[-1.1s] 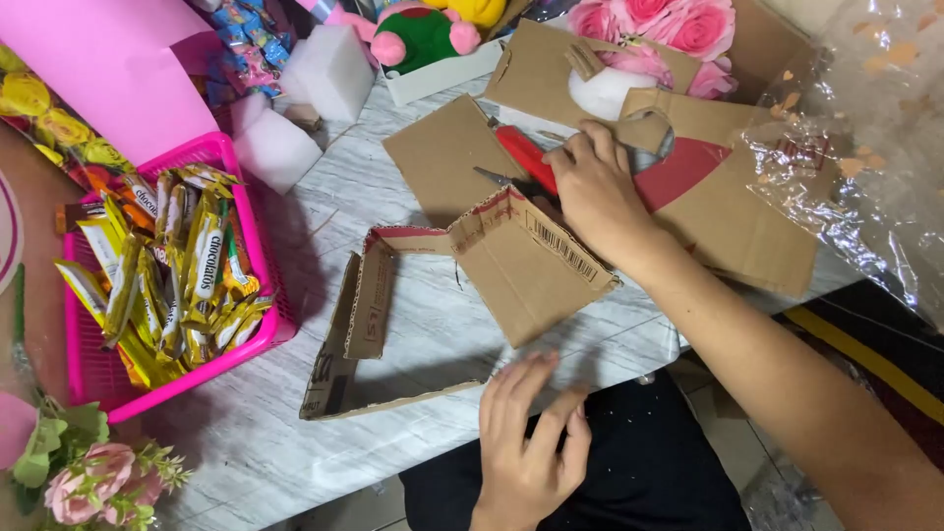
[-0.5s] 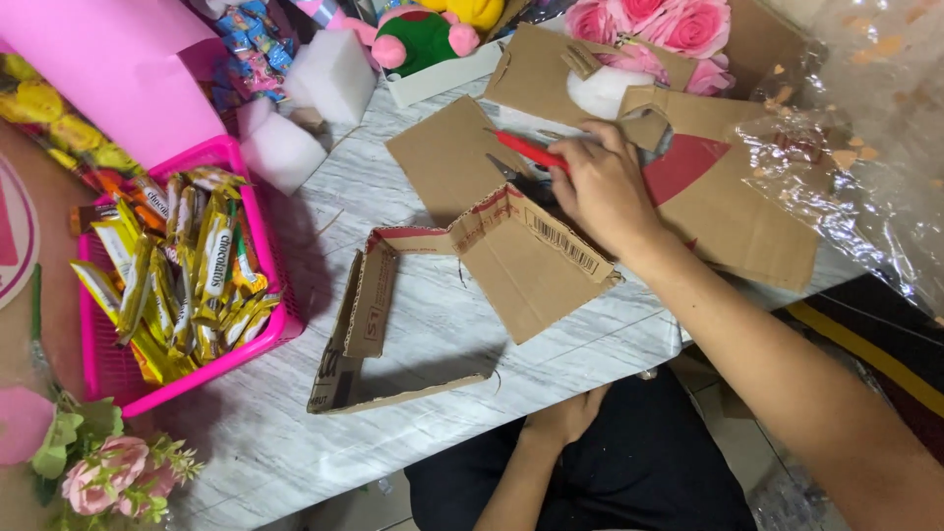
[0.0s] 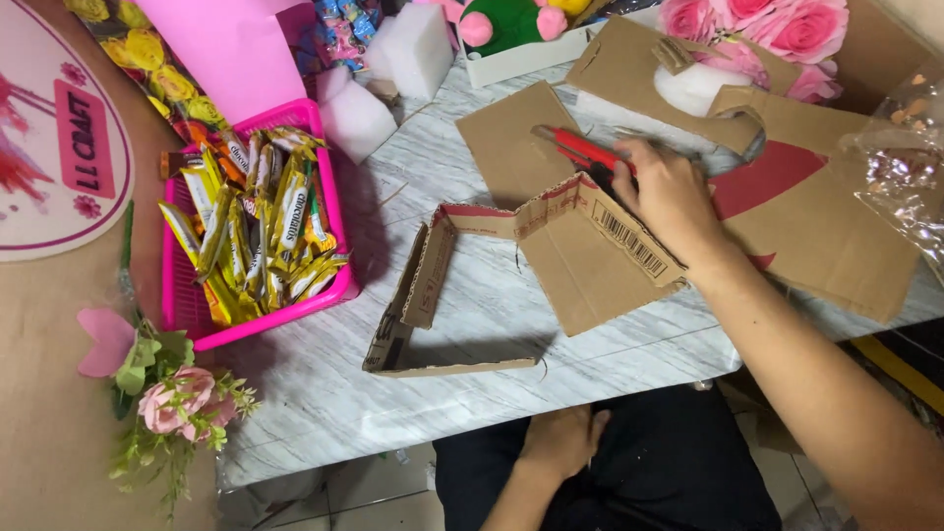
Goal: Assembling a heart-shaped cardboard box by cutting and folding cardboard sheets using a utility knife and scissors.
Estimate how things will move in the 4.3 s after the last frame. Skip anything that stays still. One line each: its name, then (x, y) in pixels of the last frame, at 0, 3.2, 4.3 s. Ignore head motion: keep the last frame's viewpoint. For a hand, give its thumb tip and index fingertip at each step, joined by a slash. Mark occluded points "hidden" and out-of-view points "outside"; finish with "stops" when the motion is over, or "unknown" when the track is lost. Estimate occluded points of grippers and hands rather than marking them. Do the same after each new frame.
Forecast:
heart-shaped cardboard box with floral wrapping: hidden (366, 483) (427, 71)
left hand: (608, 421)/(594, 400) outside/(380, 499) (340, 34)/(358, 15)
right hand: (626, 164)/(620, 144) (609, 149)/(614, 133) (609, 153)/(613, 136)

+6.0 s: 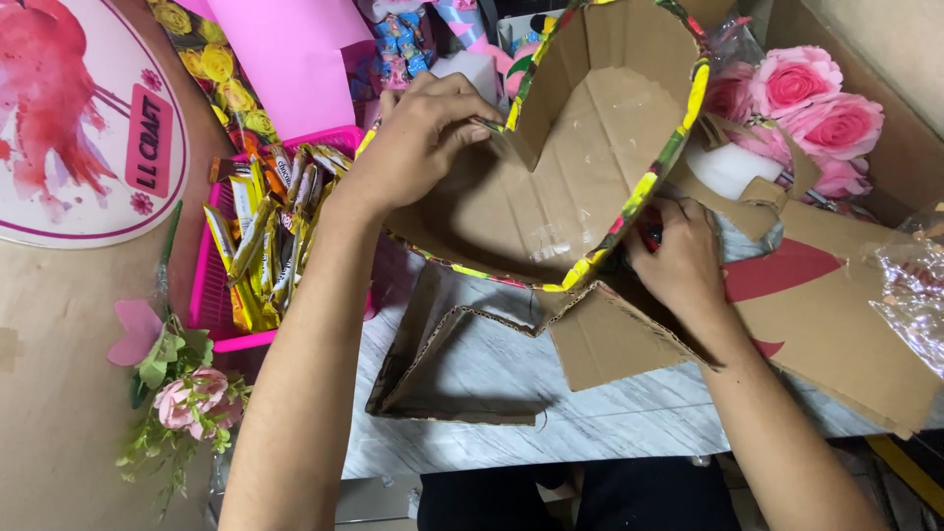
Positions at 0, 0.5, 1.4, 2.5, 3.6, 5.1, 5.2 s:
heart-shaped cardboard box with floral wrapping: (549, 170) (558, 187) (556, 167) (574, 190) (571, 185) (542, 175) (543, 174)
left hand: (489, 130)/(499, 128) (489, 162)/(501, 160) (457, 153)/(498, 125) (429, 223)/(443, 163) (464, 237)/(474, 203) (495, 176)/(477, 158) (489, 189)/(483, 155)
right hand: (631, 229)/(647, 209) (633, 227)/(640, 209) (668, 224)/(644, 185) (678, 208)/(662, 212) (668, 207)/(689, 154) (612, 249)/(668, 182) (613, 245)/(665, 177)

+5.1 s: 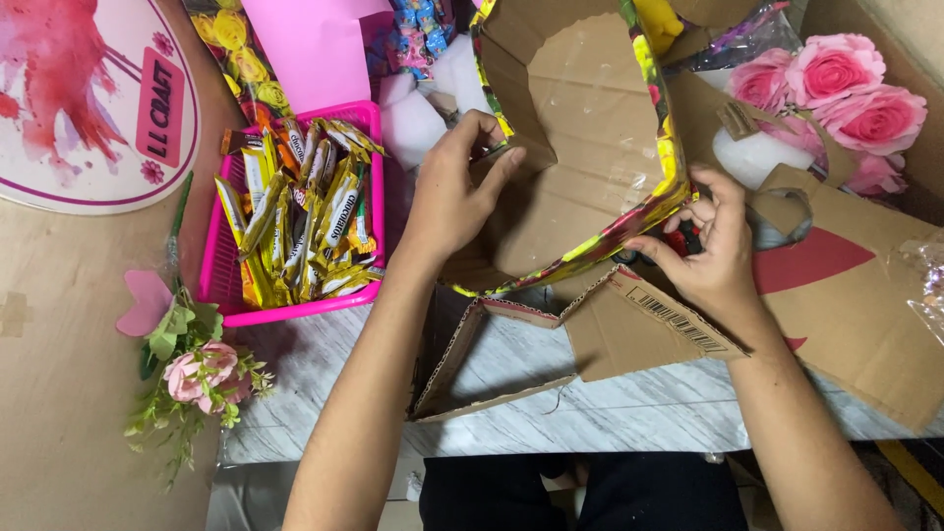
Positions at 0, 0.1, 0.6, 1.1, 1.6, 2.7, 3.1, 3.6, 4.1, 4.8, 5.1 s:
heart-shaped cardboard box with floral wrapping: (568, 162) (568, 161) (565, 165) (573, 168) (578, 167) (573, 168) (559, 164) (545, 172) (544, 169) (554, 168) (556, 168)
bent cardboard strip with dark printed label: (420, 413) (420, 413) (420, 413) (433, 397) (444, 439) stops
left hand: (520, 161)/(502, 141) (513, 175)/(508, 139) (449, 213)/(436, 166) (461, 351)/(444, 305) (455, 260)/(453, 228) (452, 218)/(481, 178) (431, 222)/(450, 215) (409, 220)/(419, 221) (414, 222)/(424, 218) (431, 228)/(455, 193) (435, 229)/(461, 191)
right hand: (635, 242)/(699, 174) (636, 239)/(696, 170) (631, 238)/(690, 158) (659, 220)/(668, 157) (671, 196)/(671, 152) (661, 208)/(656, 153) (667, 247)/(691, 152) (670, 234)/(718, 142) (649, 236)/(685, 153) (645, 236)/(676, 157) (642, 233)/(667, 155)

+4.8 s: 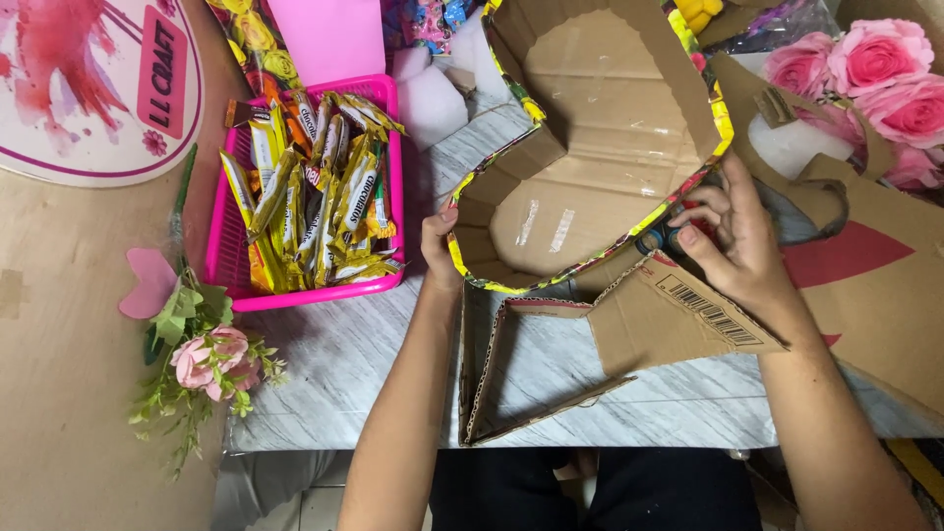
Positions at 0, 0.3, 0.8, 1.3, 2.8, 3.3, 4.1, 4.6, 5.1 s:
heart-shaped cardboard box with floral wrapping: (590, 155) (595, 154) (589, 147) (593, 169) (521, 181) stops
folded cardboard strip with barcode: (590, 310) (590, 310) (590, 310) (590, 310) (582, 324) (582, 305) (538, 320) (500, 315) (516, 295)
bent cardboard strip with dark printed label: (468, 437) (468, 437) (468, 437) (468, 437) (486, 511) (480, 483) (462, 525) outside outside
left hand: (452, 214)/(478, 178) (460, 216)/(487, 176) (460, 214)/(492, 170) (473, 235)/(493, 188) (515, 282)/(495, 222) (481, 371)/(467, 316) (531, 369)/(495, 372) (495, 367)/(486, 329) (533, 347)/(495, 293)
right hand: (684, 229)/(724, 147) (681, 226)/(713, 145) (673, 206)/(678, 170) (674, 216)/(682, 157) (635, 290)/(633, 270) (639, 277)/(654, 268) (578, 286)/(587, 281) (571, 288)/(562, 265) (571, 298)/(562, 262)

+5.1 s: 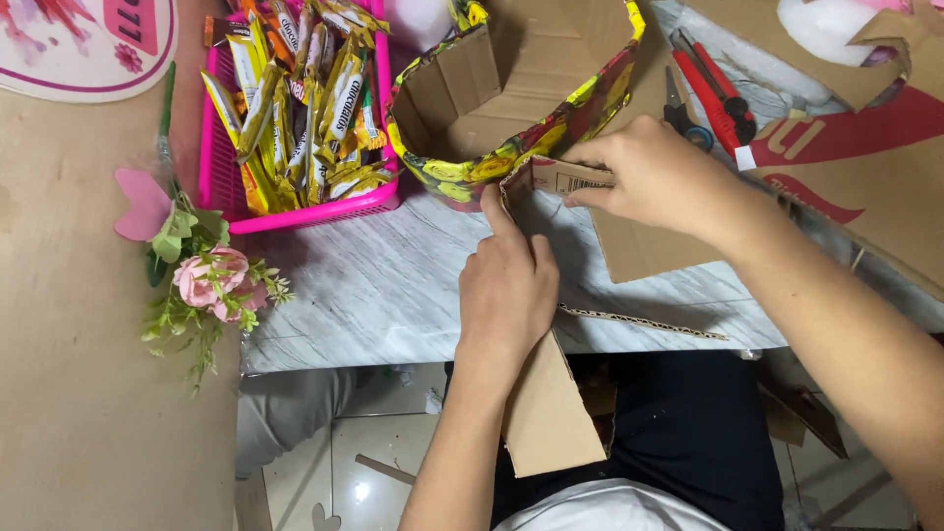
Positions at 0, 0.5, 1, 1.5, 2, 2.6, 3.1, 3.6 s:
heart-shaped cardboard box with floral wrapping: (513, 81) (513, 81) (513, 81) (513, 81) (513, 81) (513, 81) (531, 46) (513, 55)
folded cardboard strip with barcode: (513, 199) (529, 195) (538, 197) (549, 195) (587, 166) (597, 201) (589, 202) (589, 202)
bent cardboard strip with dark printed label: (553, 435) (548, 425) (548, 424) (583, 416) (628, 384) (571, 441) (592, 304) (685, 72)
left hand: (530, 246)/(491, 197) (539, 236)/(533, 171) (554, 235)/(544, 166) (574, 229)/(545, 157) (628, 191)/(612, 141) (519, 166)/(515, 141) (452, 6)/(457, 36) (570, 157)/(514, 135)
right hand: (571, 198)/(561, 160) (633, 215)/(631, 160) (640, 189)/(630, 158) (625, 188)/(616, 146) (666, 155)/(657, 119) (690, 128)/(712, 67) (720, 381)/(662, 204) (700, 158)/(733, 136)

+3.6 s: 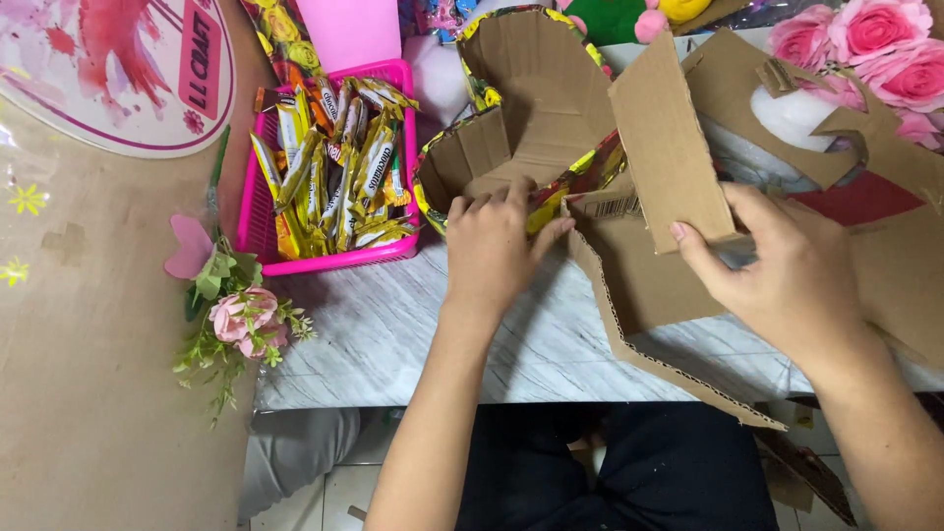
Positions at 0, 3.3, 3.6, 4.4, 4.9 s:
heart-shaped cardboard box with floral wrapping: (524, 130) (409, 499) (357, 507) hidden hidden
folded cardboard strip with barcode: (590, 265) (590, 265) (590, 265) (497, 216) (475, 212)
bent cardboard strip with dark printed label: (671, 155) (611, 98) (652, 148) (653, 153) (639, 153)
left hand: (574, 220)/(525, 199) (433, 492)/(422, 510) (475, 507)/(442, 523) (509, 142)/(524, 142) (519, 171)/(529, 153)
right hand: (686, 226)/(713, 209) (583, 155)/(596, 134) (652, 130)/(647, 84) (649, 130)/(642, 138) (668, 111)/(642, 125)

